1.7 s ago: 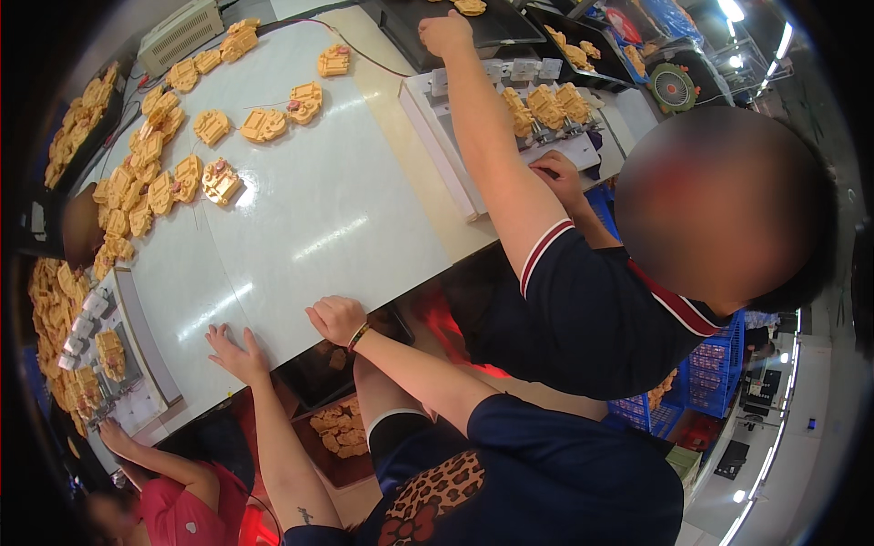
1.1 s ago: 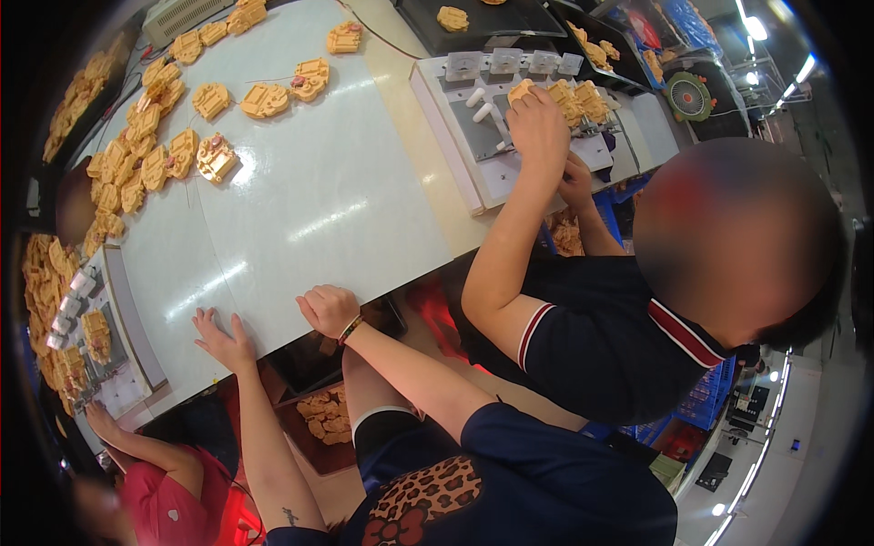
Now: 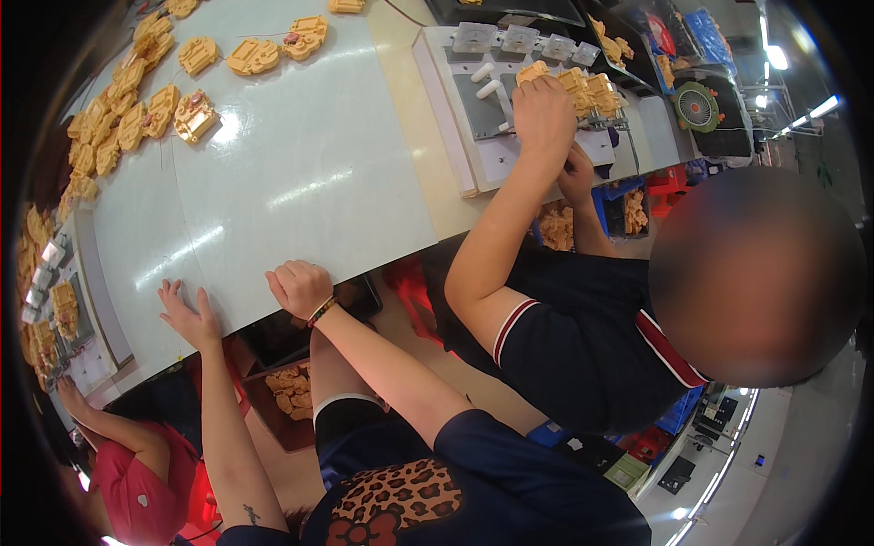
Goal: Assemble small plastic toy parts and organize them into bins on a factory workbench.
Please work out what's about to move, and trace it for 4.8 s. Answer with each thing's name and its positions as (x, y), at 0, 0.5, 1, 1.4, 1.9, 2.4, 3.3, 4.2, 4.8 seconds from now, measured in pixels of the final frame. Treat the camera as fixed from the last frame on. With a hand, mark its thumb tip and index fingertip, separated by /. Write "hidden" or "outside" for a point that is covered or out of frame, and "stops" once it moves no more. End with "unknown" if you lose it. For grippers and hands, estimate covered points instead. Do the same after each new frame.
right hand: (270, 272)/(286, 283) (271, 272)/(286, 282) (271, 270)/(286, 280) (272, 266)/(288, 277) (327, 374)/(341, 372) (522, 421)/(525, 419) (572, 371)/(567, 372) (595, 317)/(596, 309) (605, 141)/(598, 130)

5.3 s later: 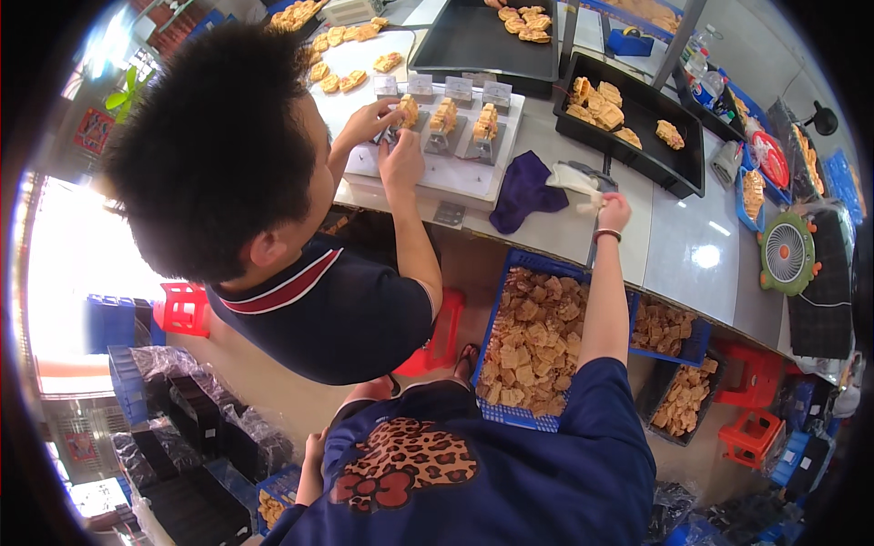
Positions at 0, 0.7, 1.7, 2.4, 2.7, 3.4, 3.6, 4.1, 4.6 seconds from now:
white work glove: (578, 184) (608, 243) (644, 229) stops
gray work glove: (591, 173) (591, 173) (577, 175) (639, 253) (476, 428) (228, 466) (223, 453) (221, 375) (215, 320)
left hand: (327, 425)/(326, 438) (330, 429)/(335, 440) (324, 435)/(326, 450) (319, 428)/(321, 447) (336, 398)/(330, 411) (282, 452)/(271, 433) (264, 440)/(270, 423) (253, 384)/(264, 373) (249, 332)/(255, 332)
right hand: (612, 198)/(604, 194) (608, 244)/(618, 238) (602, 201)/(606, 186) (652, 270)/(655, 268) (511, 406)/(510, 404) (270, 455)/(266, 432) (263, 457)/(265, 434) (252, 387)/(257, 384) (243, 340)/(253, 338)

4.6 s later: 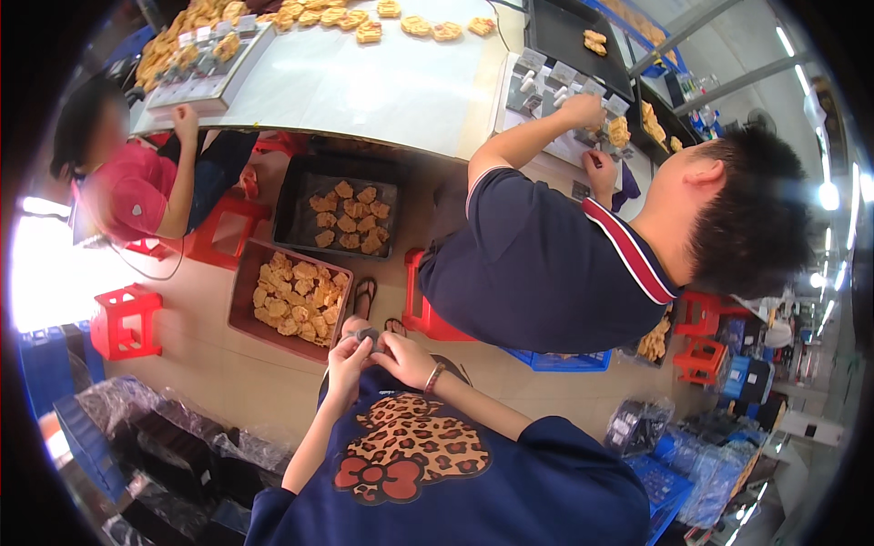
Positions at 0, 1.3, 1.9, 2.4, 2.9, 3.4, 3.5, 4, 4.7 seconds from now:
gray work glove: (365, 337) (361, 279) (357, 273) (371, 246) (354, 286) (338, 286) (340, 288) (343, 272) (315, 355)
left hand: (365, 339)/(370, 338) (359, 297)/(362, 296) (352, 285)/(343, 278) (350, 285)/(349, 272) (346, 322)/(352, 314) (334, 282)/(346, 279) (337, 282)/(347, 279) (341, 257)/(358, 261) (317, 337)/(320, 336)
right hand: (373, 354)/(384, 347) (365, 302)/(376, 291) (375, 276)/(381, 272) (357, 262)/(366, 261) (348, 315)/(354, 321) (340, 314)/(346, 319) (338, 316)/(345, 320) (331, 311)/(337, 310) (313, 392)/(317, 391)

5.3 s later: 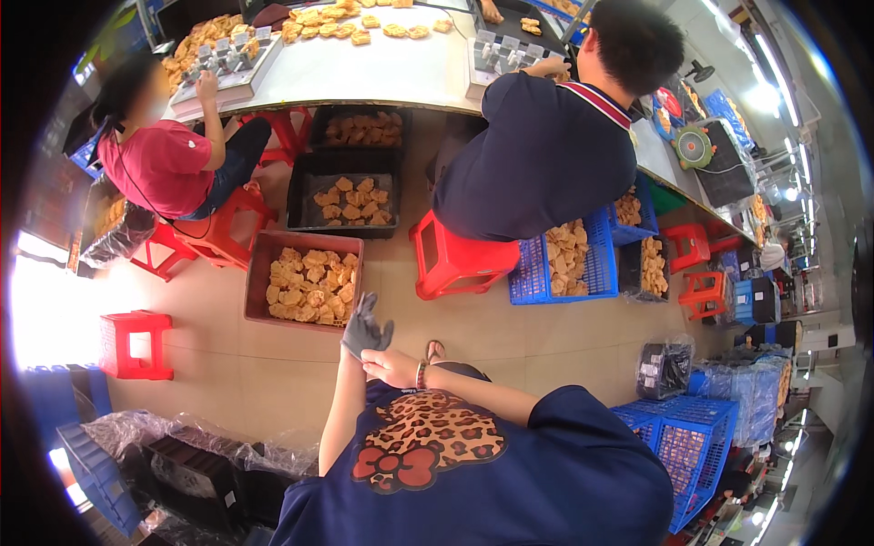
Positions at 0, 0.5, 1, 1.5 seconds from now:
gray work glove: (365, 330) (403, 316) (389, 288) (378, 258)
left hand: (400, 329)/(396, 313) (427, 306)/(410, 287) (424, 289)/(418, 274) (365, 251)/(382, 251)
right hand: (365, 368)/(371, 368) (414, 351)/(417, 351) (417, 282)/(412, 293) (423, 278)/(417, 286)

